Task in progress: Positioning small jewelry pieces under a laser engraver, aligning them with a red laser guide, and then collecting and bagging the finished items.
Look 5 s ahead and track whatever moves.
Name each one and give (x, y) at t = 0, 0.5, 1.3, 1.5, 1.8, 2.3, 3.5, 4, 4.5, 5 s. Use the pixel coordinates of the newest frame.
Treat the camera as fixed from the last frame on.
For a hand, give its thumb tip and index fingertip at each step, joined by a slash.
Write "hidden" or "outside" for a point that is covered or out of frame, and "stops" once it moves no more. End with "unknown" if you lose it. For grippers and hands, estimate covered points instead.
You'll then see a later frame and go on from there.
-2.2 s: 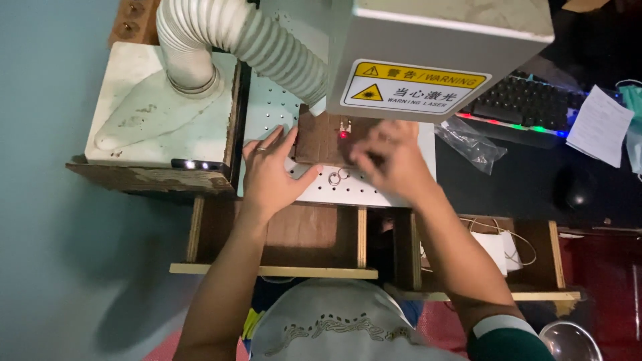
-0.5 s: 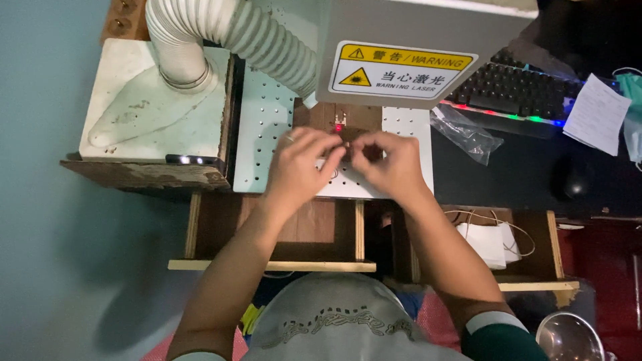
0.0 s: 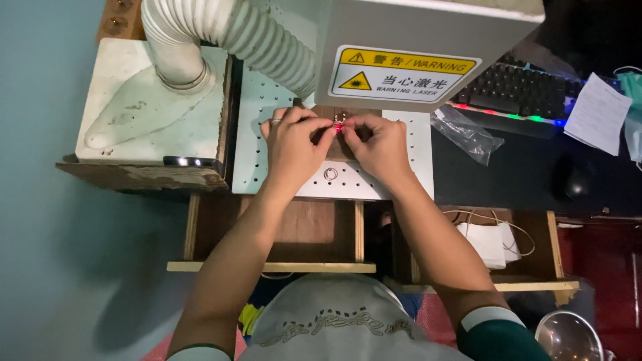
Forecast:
left hand: (331, 129)/(329, 126) (330, 127)/(329, 126) (314, 161)/(289, 117) (315, 161)/(288, 120) (314, 161)/(290, 120) (316, 162)/(290, 121) (318, 168)/(286, 118) (311, 164)/(283, 117) (333, 181)/(332, 179) (331, 168)/(332, 168)
right hand: (348, 129)/(347, 123) (346, 127)/(344, 122) (363, 169)/(379, 131) (364, 166)/(373, 131) (364, 164)/(373, 130) (367, 165)/(374, 131) (367, 166)/(377, 130) (382, 152)/(388, 121) (346, 128)/(341, 125) (353, 116)/(354, 113)

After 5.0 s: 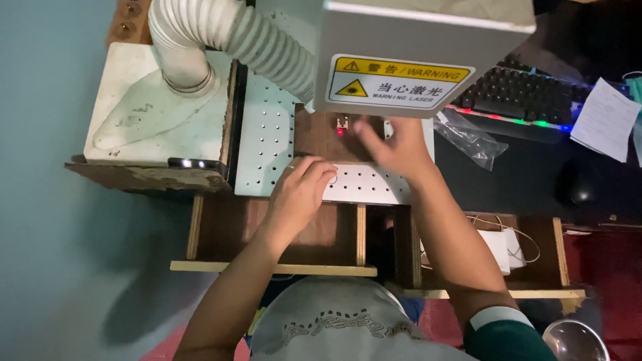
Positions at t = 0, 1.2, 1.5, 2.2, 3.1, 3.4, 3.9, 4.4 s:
small metal ring: (332, 178) (341, 131) stops
left hand: (333, 171)/(334, 172) (333, 137)/(327, 130) (335, 132)/(333, 128) (335, 130)/(332, 129) (320, 166)/(292, 123) (319, 166)/(292, 123) (319, 168)/(292, 125) (320, 173)/(284, 120)
right hand: (355, 121)/(356, 118) (353, 134)/(360, 132) (351, 134)/(363, 133) (350, 134)/(362, 132) (371, 172)/(380, 134) (371, 171)/(380, 133) (370, 169)/(379, 131) (374, 167)/(383, 128)

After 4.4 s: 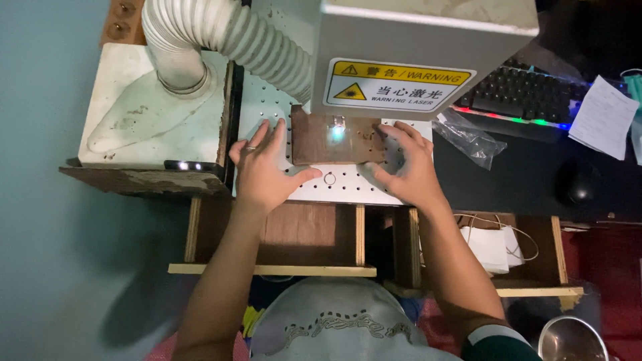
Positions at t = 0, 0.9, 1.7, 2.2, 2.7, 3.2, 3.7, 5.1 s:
small metal ring: (329, 179) hidden (326, 165) (340, 169) (343, 163) (340, 133) stops
left hand: (319, 174)/(281, 121) (337, 184)/(334, 179) (318, 166)/(326, 161) (336, 172)/(336, 163) (336, 161)/(337, 158) (333, 138)/(331, 135) (333, 132)/(334, 128) (310, 162)/(290, 122)
right hand: (372, 168)/(381, 129) (345, 132)/(344, 129) (339, 173)/(336, 167) (342, 170)/(343, 165) (343, 171)/(350, 168) (353, 136)/(352, 130) (350, 133)/(352, 130) (363, 170)/(376, 138)

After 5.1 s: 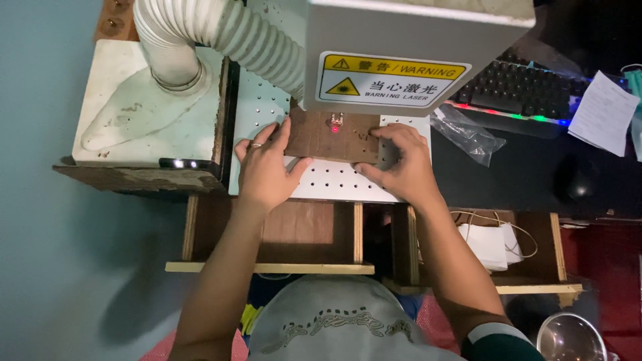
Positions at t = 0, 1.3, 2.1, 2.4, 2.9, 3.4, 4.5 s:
small metal ring: (335, 126) (335, 126) (335, 126) (335, 126) (335, 126) (335, 126) (362, 214)
left hand: (307, 160)/(286, 120) (307, 160)/(285, 122) (308, 164)/(279, 121) (307, 165)/(277, 120) (307, 162)/(278, 122) (298, 155)/(278, 122) (354, 210)/(354, 203)
right hand: (361, 168)/(373, 134) (358, 170)/(373, 136) (354, 176)/(383, 124) (357, 178)/(384, 128) (360, 176)/(389, 127) (352, 134)/(356, 116) (366, 218)/(396, 201)

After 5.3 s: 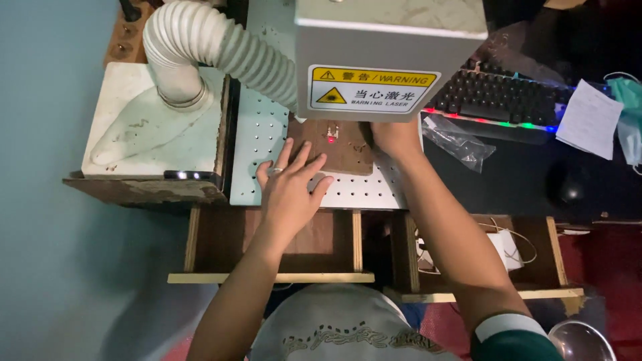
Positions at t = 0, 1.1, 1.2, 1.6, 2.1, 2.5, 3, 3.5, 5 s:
wooden jig board with metal clip: (330, 144) (286, 158) stops
small clear plastic bag: (459, 143) (487, 144) (476, 152) (328, 198) (322, 234) (332, 230) (343, 236) (327, 216) (355, 219)
left hand: (329, 177)/(323, 158) (333, 205)/(312, 176) (358, 216)/(338, 182) (345, 207)/(333, 176) (347, 252)/(341, 219) (359, 252)/(339, 209) (359, 254)/(354, 225) (324, 233)/(321, 221) (333, 241)/(333, 244)
right hand: (369, 117)/(368, 111) (453, 163)/(469, 148) (425, 170)/(443, 148) (353, 255)/(340, 194) (327, 117)/(324, 112) (345, 142)/(347, 138) (367, 232)/(351, 220) (362, 208)/(360, 210) (398, 222)/(396, 226)

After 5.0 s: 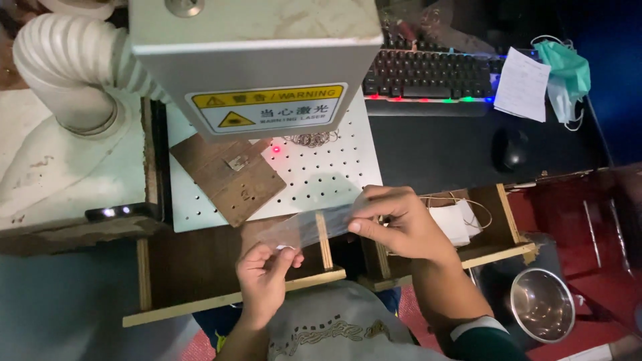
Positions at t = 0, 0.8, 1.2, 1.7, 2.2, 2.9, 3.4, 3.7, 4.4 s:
small clear plastic bag: (306, 229) (301, 241) (310, 240) (307, 233) (300, 236) (299, 225) (302, 187) (313, 164) (316, 149)
left hand: (293, 249)/(294, 253) (319, 245)/(291, 216) (324, 248)/(297, 218) (318, 245)/(295, 216) (318, 245)/(293, 216) (316, 237)/(291, 208) (314, 211)/(286, 178) (324, 202)/(294, 159) (317, 178)/(304, 129)
right hand: (349, 226)/(348, 230) (343, 145)/(340, 134) (311, 126)/(307, 116) (299, 127)/(315, 117) (301, 122)/(314, 112) (317, 123)/(306, 110) (330, 119)/(311, 100) (334, 112)/(313, 86) (360, 126)/(335, 112)

